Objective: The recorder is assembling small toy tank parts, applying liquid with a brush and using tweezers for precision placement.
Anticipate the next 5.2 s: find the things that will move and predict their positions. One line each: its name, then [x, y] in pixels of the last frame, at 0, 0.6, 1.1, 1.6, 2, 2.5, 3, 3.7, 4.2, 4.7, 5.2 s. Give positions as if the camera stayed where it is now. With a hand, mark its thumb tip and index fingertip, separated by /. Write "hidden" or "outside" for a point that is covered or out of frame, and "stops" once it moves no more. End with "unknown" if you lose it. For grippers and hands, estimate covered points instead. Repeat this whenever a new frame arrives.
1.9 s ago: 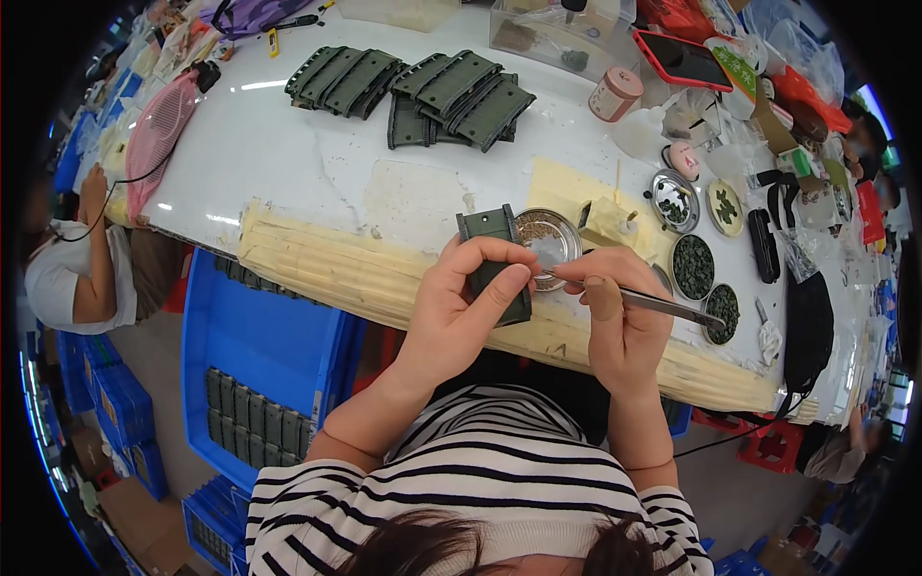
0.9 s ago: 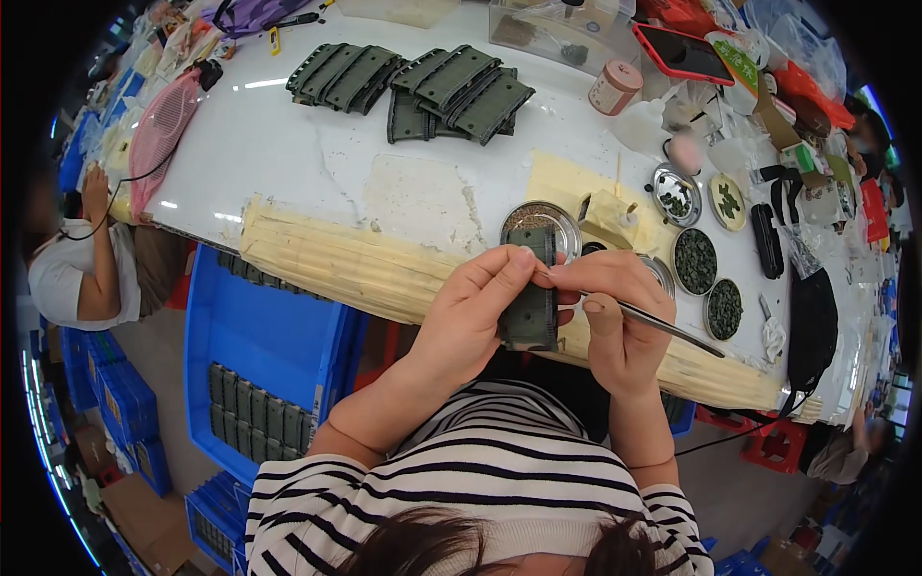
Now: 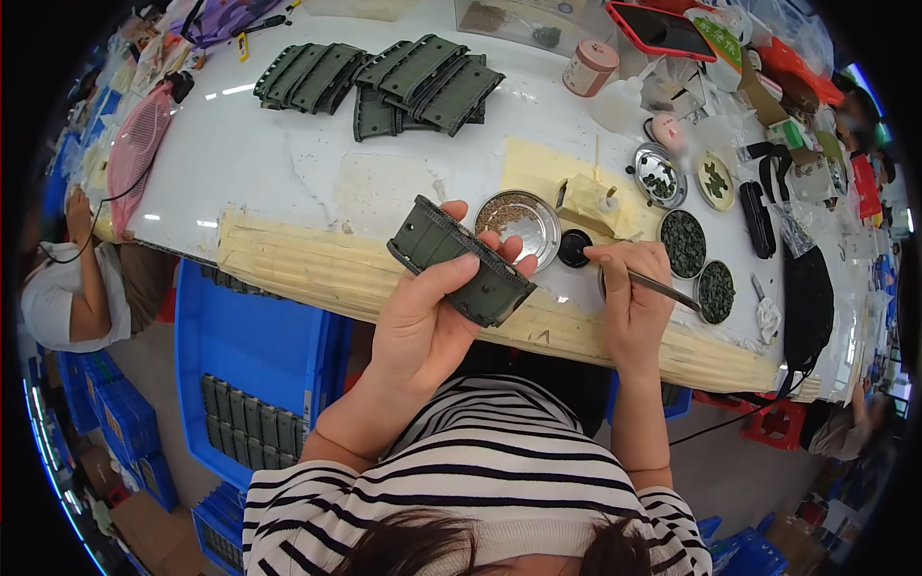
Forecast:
dark green toy tank chassis: [461, 262] [475, 255] [481, 258] [483, 259] [486, 260] [495, 264] [497, 262] [494, 259] [496, 261] [498, 265] [486, 213]
metal tweezers: [644, 281] [669, 351] [638, 340] [636, 339] [634, 360] [624, 390] [628, 386] [619, 385] [620, 389] [611, 414] [663, 419]
left hand: [469, 261]/[463, 206] [456, 244]/[468, 206] [463, 245]/[476, 208] [466, 245]/[479, 211] [466, 252]/[480, 210] [475, 259]/[489, 207] [472, 255]/[492, 204] [472, 253]/[487, 202] [472, 254]/[492, 206] [472, 255]/[497, 207] [399, 187]/[497, 196]
right hand: [600, 255]/[596, 254] [620, 326]/[598, 304] [589, 327]/[560, 306] [586, 328]/[558, 304] [567, 337]/[554, 313] [546, 392]/[551, 335] [554, 399]/[560, 332] [546, 380]/[551, 330] [539, 397]/[550, 332] [535, 411]/[553, 345] [642, 451]/[633, 354]

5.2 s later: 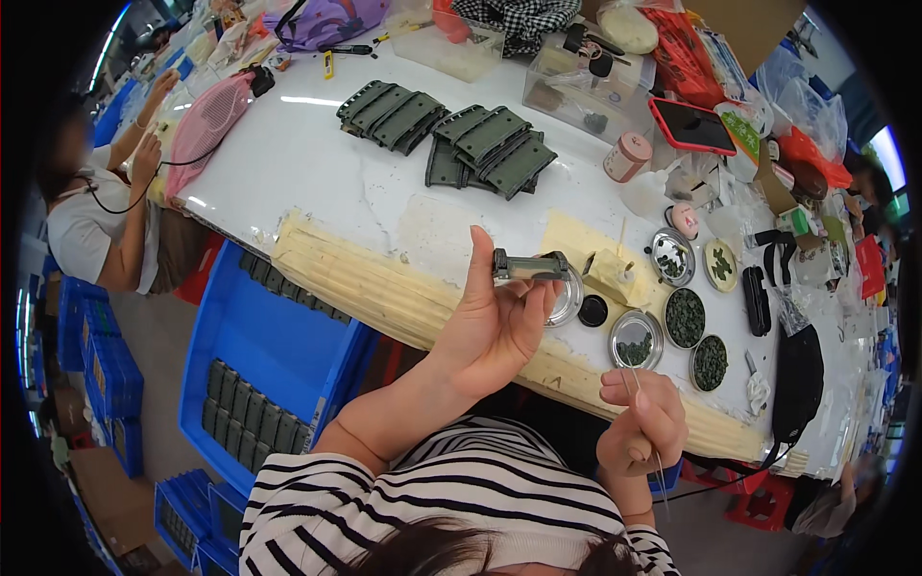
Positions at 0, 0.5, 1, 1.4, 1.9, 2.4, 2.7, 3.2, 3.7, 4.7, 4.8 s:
dark green toy tank chassis: [530, 268] [545, 268] [603, 408] [571, 369] [561, 354] [559, 346] [573, 340] [576, 332] [577, 336] [587, 358] [586, 360]
metal tweezers: [651, 439] [652, 428] [665, 418] [716, 362] [686, 324] [698, 342] [695, 407] [624, 433] [660, 411] [621, 418] [623, 422]
left hand: [464, 233]/[541, 256] [483, 233]/[556, 259] [575, 378]/[600, 366] [566, 385]/[593, 336] [564, 369]/[575, 314] [560, 369]/[583, 347] [581, 365]/[590, 364] [581, 348]/[578, 359] [572, 350]/[572, 281] [574, 382]/[596, 313] [574, 381]/[592, 312]
right hand: [633, 466]/[632, 387] [609, 431]/[631, 385] [590, 444]/[650, 403] [711, 328]/[714, 311] [691, 318]/[696, 312] [691, 327]/[703, 320] [664, 355]/[668, 336] [600, 372]/[614, 354] [632, 352]/[648, 341] [628, 367]/[638, 338] [626, 369]/[636, 338]

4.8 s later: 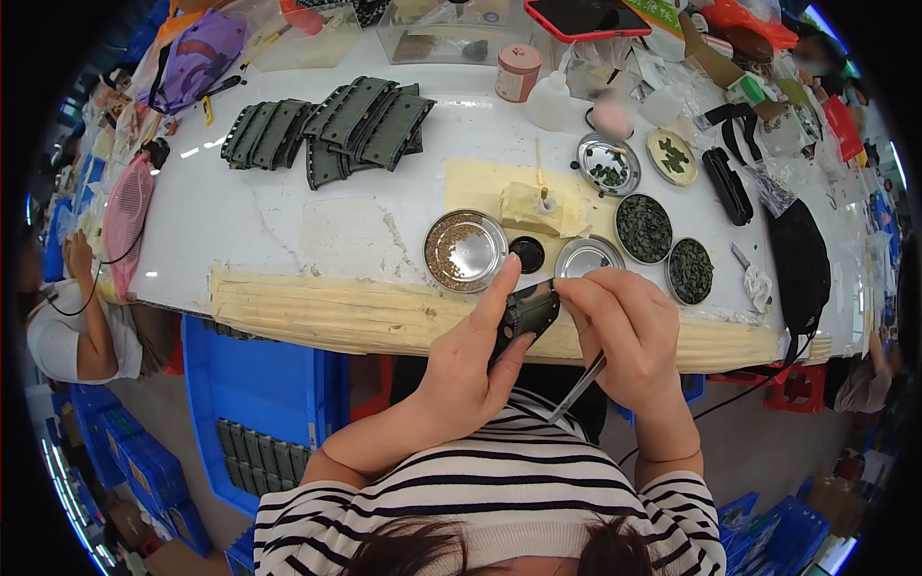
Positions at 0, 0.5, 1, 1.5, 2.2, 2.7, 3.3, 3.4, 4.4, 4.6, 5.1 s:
dark green toy tank chassis: [524, 318] [523, 316] [518, 318] [511, 318] [531, 324] [523, 335] [520, 340] [520, 340] [519, 331] [519, 332] [487, 313]
metal tweezers: [588, 379] [611, 368] [724, 301] [710, 288] [702, 347] [628, 365] [596, 386] [593, 387] [579, 400] [659, 373] [602, 244]
left hand: [524, 343]/[509, 263] [522, 336]/[506, 251] [527, 326]/[506, 246] [520, 325]/[499, 245] [527, 342]/[518, 259] [530, 349]/[532, 278] [524, 350]/[535, 275] [524, 351]/[535, 274] [525, 349]/[531, 279] [516, 351]/[513, 287] [487, 312]/[498, 276]
right hand: [577, 315]/[574, 278] [579, 308]/[578, 282] [711, 282]/[713, 270] [702, 274]/[711, 272] [648, 292]/[656, 277] [556, 317]/[561, 298] [548, 320]/[555, 301] [549, 323]/[554, 302] [536, 337]/[540, 307] [588, 308]/[610, 272] [570, 206]/[576, 188]

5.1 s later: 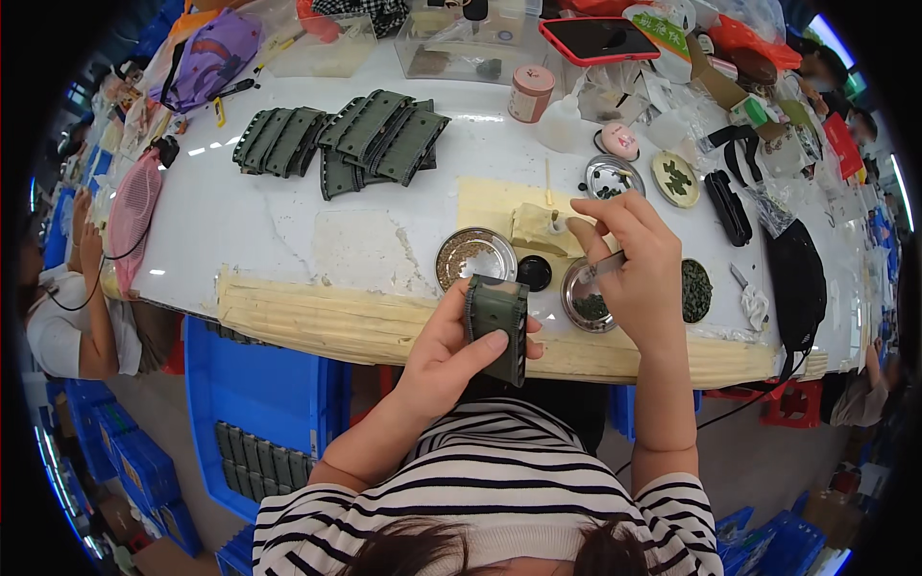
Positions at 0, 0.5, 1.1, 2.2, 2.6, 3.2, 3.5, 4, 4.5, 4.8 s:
dark green toy tank chassis: [496, 328] [495, 345] [504, 349] [492, 320] [492, 320] [504, 309] [501, 314] [330, 285] [464, 327] [379, 292]
metal tweezers: [608, 265] [672, 313] [642, 310] [637, 307] [631, 308] [597, 259] [600, 269] [623, 323] [570, 374] [594, 369]
thin glue applicator brush: [556, 217] [585, 245] [559, 274] [562, 279] [559, 275] [567, 213] [558, 213] stops
left hand: [497, 328]/[507, 293] [467, 290]/[523, 288] [477, 293]/[530, 293] [516, 342]/[518, 280] [516, 342]/[519, 280] [479, 329]/[496, 283] [467, 322]/[504, 278] [369, 289]/[276, 259] [496, 355]/[435, 301] [413, 310]/[333, 244]
right hand: [579, 228]/[584, 210] [603, 242]/[605, 228] [579, 269]/[567, 258] [586, 266]/[575, 259] [578, 263]/[571, 260] [573, 216]/[580, 207] [575, 225]/[579, 201] [570, 290]/[572, 265] [511, 336]/[516, 277] [530, 335]/[546, 269]

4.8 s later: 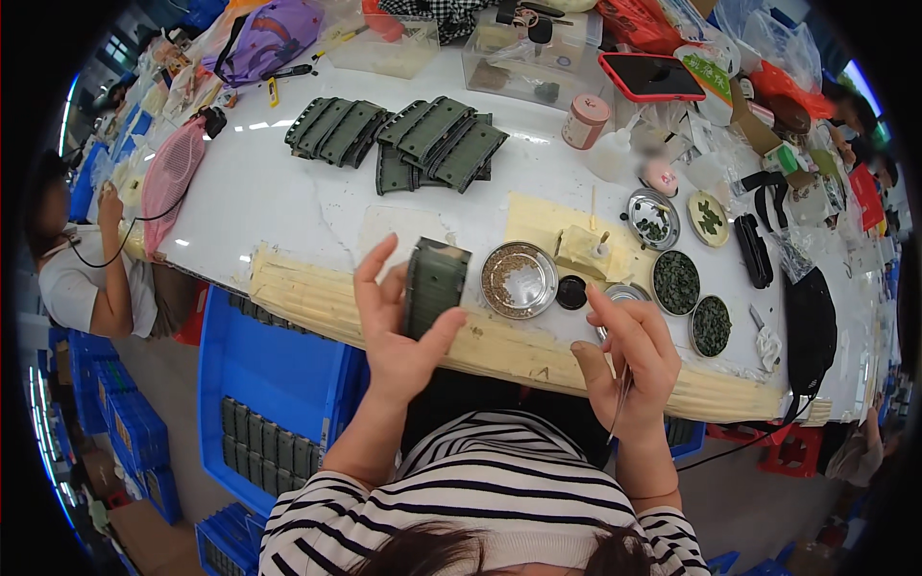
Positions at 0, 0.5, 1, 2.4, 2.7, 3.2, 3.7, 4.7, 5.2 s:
dark green toy tank chassis: [435, 288] [323, 230] hidden [322, 242] stops
dark green toy tank chassis: [434, 128] [434, 128] [436, 123] [522, 331] [530, 333] [562, 349] [569, 367] [561, 355] [559, 357]
metal tweezers: [624, 386] [649, 383] [644, 389] [676, 338] [668, 334] [676, 337] [653, 333] [623, 417] [637, 401]
left hand: [457, 311]/[388, 236] [346, 218]/[299, 191] [447, 135]/[413, 109] [544, 351]/[544, 299] [547, 354]/[519, 267] [561, 331]/[579, 343] [557, 326]/[571, 361] [549, 316]/[571, 340] [552, 324]/[575, 327]
right hand: [568, 348]/[593, 288] [599, 343]/[624, 295] [595, 351]/[615, 304] [643, 328]/[645, 320] [638, 323]/[640, 320] [663, 323]/[632, 330] [639, 322]/[607, 328] [575, 396]/[580, 364] [590, 384]/[594, 354]

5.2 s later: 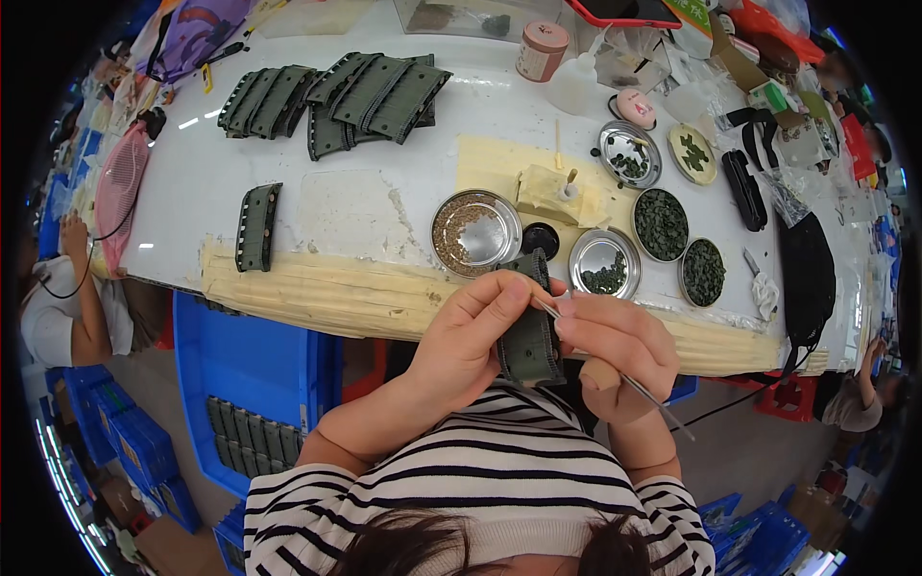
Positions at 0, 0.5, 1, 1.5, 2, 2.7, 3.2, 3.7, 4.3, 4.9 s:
dark green toy tank chassis: [527, 321] [459, 282] [446, 272] [465, 274] [465, 274] [464, 274] [466, 277] [469, 276] [473, 278] [477, 282]
metal tweezers: [622, 373] [620, 274] [636, 289] [631, 332] [629, 330] [623, 349] [620, 359] [627, 355] [620, 369] [625, 372]
left hand: [514, 284]/[543, 285] [463, 277]/[457, 217] [435, 256]/[436, 218] [452, 263]/[465, 227] [455, 263]/[467, 227] [457, 263]/[460, 224] [459, 268]/[457, 224] [462, 271]/[461, 224] [464, 269]/[471, 228] [464, 274]/[474, 228]
right hand: [564, 354]/[565, 319] [576, 253]/[574, 249] [593, 266]/[585, 258] [608, 329]/[563, 300] [595, 324]/[560, 296] [575, 329]/[557, 308] [595, 357]/[562, 313] [587, 346]/[564, 315] [572, 353]/[561, 324] [603, 366]/[572, 328]

